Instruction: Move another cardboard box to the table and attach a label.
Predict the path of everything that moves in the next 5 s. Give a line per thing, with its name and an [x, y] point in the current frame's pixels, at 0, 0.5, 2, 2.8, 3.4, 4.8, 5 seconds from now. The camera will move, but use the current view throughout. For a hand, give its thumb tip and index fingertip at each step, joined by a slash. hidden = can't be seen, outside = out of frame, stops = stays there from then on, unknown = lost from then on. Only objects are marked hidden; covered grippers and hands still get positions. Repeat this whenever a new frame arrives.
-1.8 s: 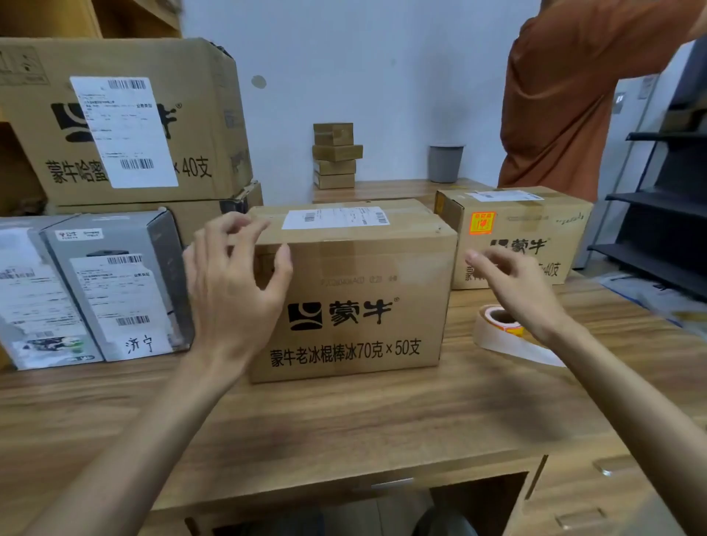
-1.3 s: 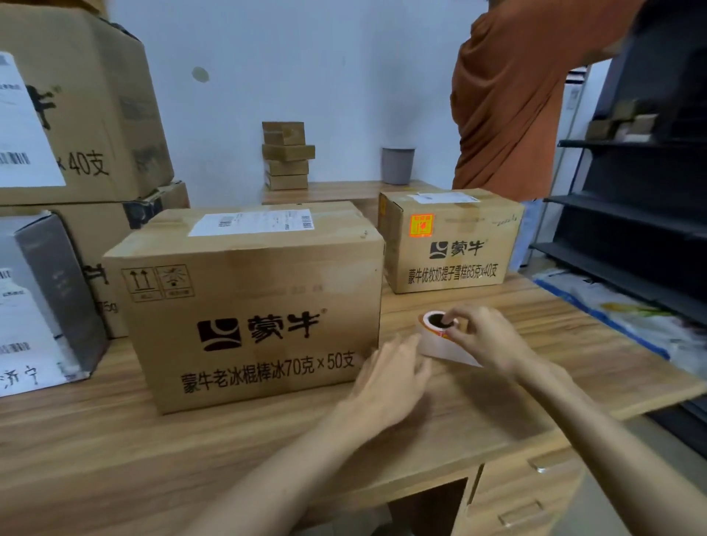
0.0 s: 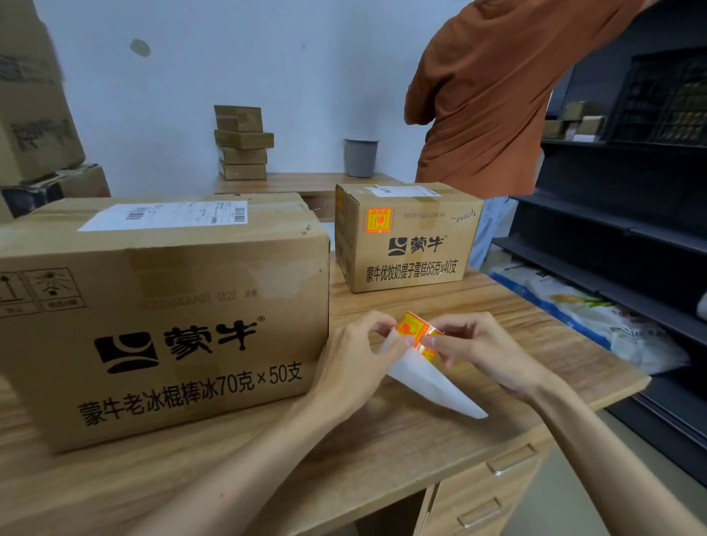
roll of orange fragile labels: [414, 335] [430, 336] [414, 351] [412, 350] [426, 336] [428, 350] [430, 355]
left hand: [412, 336]/[399, 326] [392, 328]/[398, 319] [410, 353]/[404, 318] [385, 335]/[381, 344] [390, 343]/[394, 299] [416, 336]/[416, 316] [412, 327]/[414, 318]
right hand: [426, 343]/[416, 340] [445, 354]/[438, 345] [420, 369]/[418, 369] [432, 311]/[439, 324] [445, 346]/[428, 336] [429, 367]/[414, 349] [430, 365]/[413, 348]

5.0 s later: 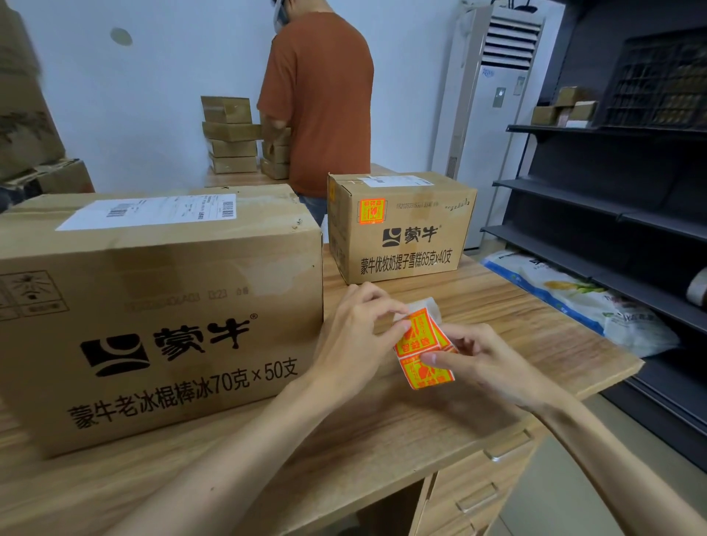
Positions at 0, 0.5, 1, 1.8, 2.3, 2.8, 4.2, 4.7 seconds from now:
roll of orange fragile labels: [425, 346] [423, 350] [423, 361] [429, 367] [433, 354] [431, 353] [422, 314] [405, 332]
orange fragile sticker: [415, 333] [412, 340] [410, 349] [414, 352] [411, 338] [407, 336] [357, 326] [322, 348]
orange fragile sticker: [426, 370] [424, 374] [426, 384] [432, 386] [439, 366] [437, 363] [423, 323] [405, 343]
left hand: [408, 318]/[409, 309] [413, 327]/[419, 315] [409, 328]/[406, 324] [408, 332]/[407, 335] [402, 321]/[397, 323] [399, 319]/[389, 323] [342, 313]/[342, 322] [306, 336]/[309, 343]
right hand: [426, 356]/[409, 339] [425, 361]/[407, 348] [422, 368]/[404, 354] [425, 371]/[406, 359] [430, 349]/[416, 343] [426, 344]/[413, 344] [413, 311]/[403, 294] [386, 338]/[378, 297]

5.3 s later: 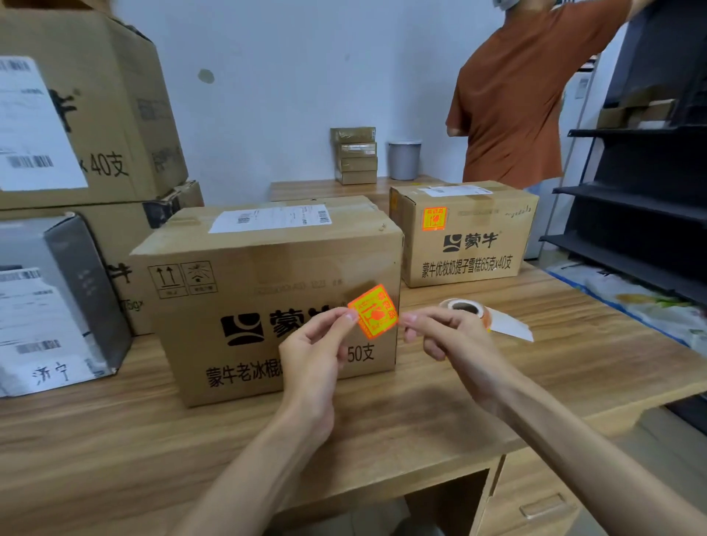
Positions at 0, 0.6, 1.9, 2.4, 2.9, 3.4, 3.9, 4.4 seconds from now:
orange fragile sticker: [374, 312] [316, 313] [178, 281] stops
left hand: [353, 317]/[354, 313] [280, 328]/[283, 324] [166, 284]/[158, 291] [162, 279]/[135, 273] [157, 263]/[155, 248] [180, 298]/[154, 247] [163, 290]/[154, 250] [165, 271]/[157, 254]
right hand: [405, 316]/[400, 327] [337, 315]/[335, 319] [190, 272]/[211, 273] [186, 270]/[225, 248] [195, 258]/[231, 246] [190, 286]/[235, 246] [201, 279]/[236, 247] [192, 269]/[235, 244]

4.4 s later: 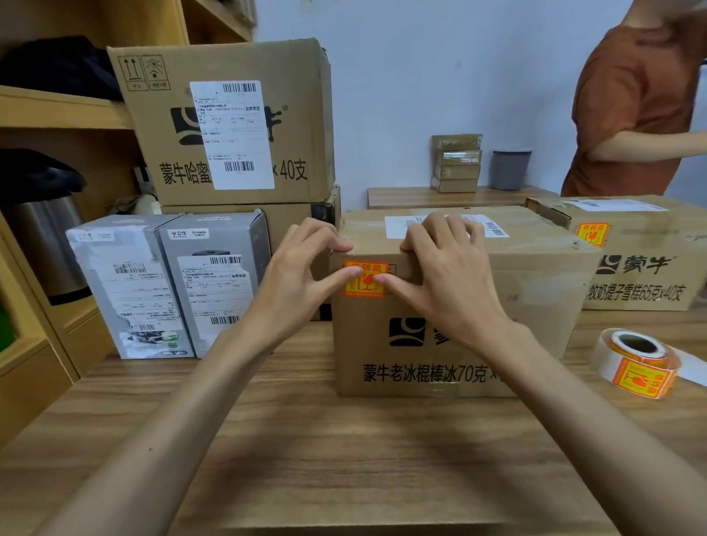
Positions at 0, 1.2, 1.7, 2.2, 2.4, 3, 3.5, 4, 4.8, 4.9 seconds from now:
brown Mengniu cardboard box (70g×50): [460, 300] [453, 305] [456, 310] [425, 313] [425, 303] [416, 300] stops
orange fragile sticker: [366, 279] [370, 278] [446, 298] hidden hidden hidden hidden hidden hidden hidden
orange fragile sticker: [642, 379] [642, 379] [642, 379] [642, 379] [642, 379] [642, 379] [646, 379] [644, 374] [628, 371] [634, 373]
left hand: [359, 268]/[349, 252] [351, 280]/[347, 236] [357, 239]/[347, 222] [358, 246]/[363, 248] [378, 257]/[358, 242] [483, 298]/[464, 288] [618, 374]/[626, 360] [624, 372]/[636, 347] [598, 352]/[605, 352] [605, 357]/[615, 357]
right hand: [379, 269]/[416, 249] [546, 305]/[593, 258] [563, 243]/[559, 249] [500, 258]/[479, 256] [512, 252]/[476, 256] [568, 291]/[563, 300] [662, 371]/[661, 358] [655, 376]/[638, 341] [653, 371]/[660, 363] [658, 365]/[662, 357]

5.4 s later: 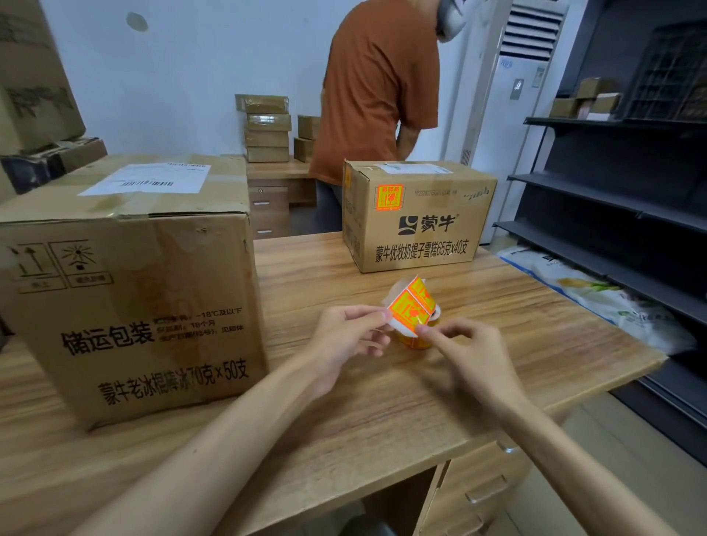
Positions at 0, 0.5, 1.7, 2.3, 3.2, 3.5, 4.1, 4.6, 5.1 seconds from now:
orange fragile sticker: [408, 311] [411, 315] [391, 310] [373, 282] [366, 305] [352, 298] [239, 329] outside outside
left hand: [389, 318]/[395, 319] [389, 321]/[387, 303] [378, 296]/[383, 301] [350, 271]/[360, 275] [346, 297]/[346, 300] [347, 315]/[346, 310] [223, 325]/[226, 326] [16, 304]/outside outside
right hand: [418, 327]/[429, 344] [412, 338]/[412, 339] [410, 333]/[404, 334] [413, 332]/[407, 333] [382, 289]/[381, 318] [368, 302]/[368, 318] [280, 314]/[287, 332] [66, 291]/[93, 306] [48, 261]/[90, 268]

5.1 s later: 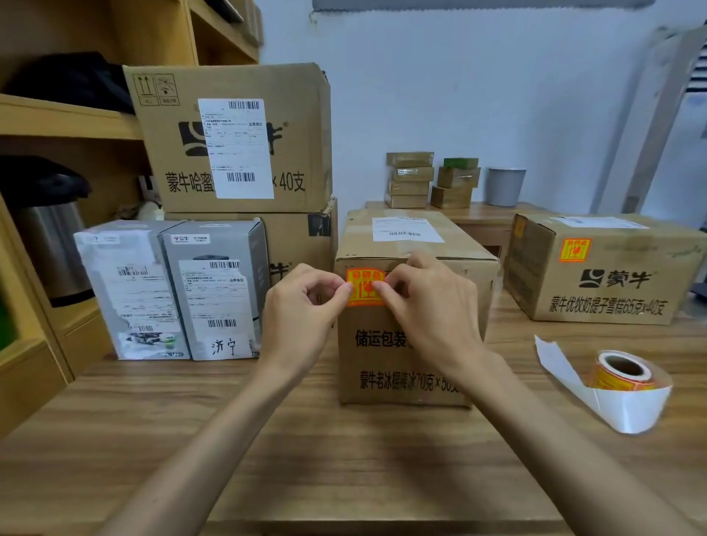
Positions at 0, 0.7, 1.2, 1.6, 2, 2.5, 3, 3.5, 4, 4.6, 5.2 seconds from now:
brown Mengniu cardboard box (70g×50): [413, 305] [413, 305] [413, 305] [413, 305] [413, 305] [413, 305] [413, 305] [407, 302] [409, 304] [415, 301] [421, 291]
orange fragile sticker: hidden hidden hidden hidden hidden hidden hidden hidden hidden [455, 284] [438, 278]
orange fragile sticker: [366, 287] [363, 282] [362, 285] [363, 286] [363, 286] [364, 285] [363, 286] [364, 284] [352, 274] [340, 264] [343, 250]
left hand: [351, 284]/[349, 291] [355, 279]/[339, 233] [348, 268]/[346, 253] [350, 280]/[343, 258] [362, 300]/[341, 255] [351, 287]/[344, 257] [349, 283]/[342, 259] [353, 292]/[340, 240] [340, 278]/[335, 234] [447, 305]/[398, 239] [437, 283]/[394, 238]
right hand: [374, 282]/[390, 289] [373, 280]/[406, 248] [383, 267]/[400, 259] [381, 274]/[401, 257] [370, 295]/[403, 256] [380, 286]/[406, 257] [381, 287]/[405, 258] [428, 263]/[444, 226] [462, 281]/[453, 252] [510, 222]/[525, 225] [500, 217]/[502, 226]

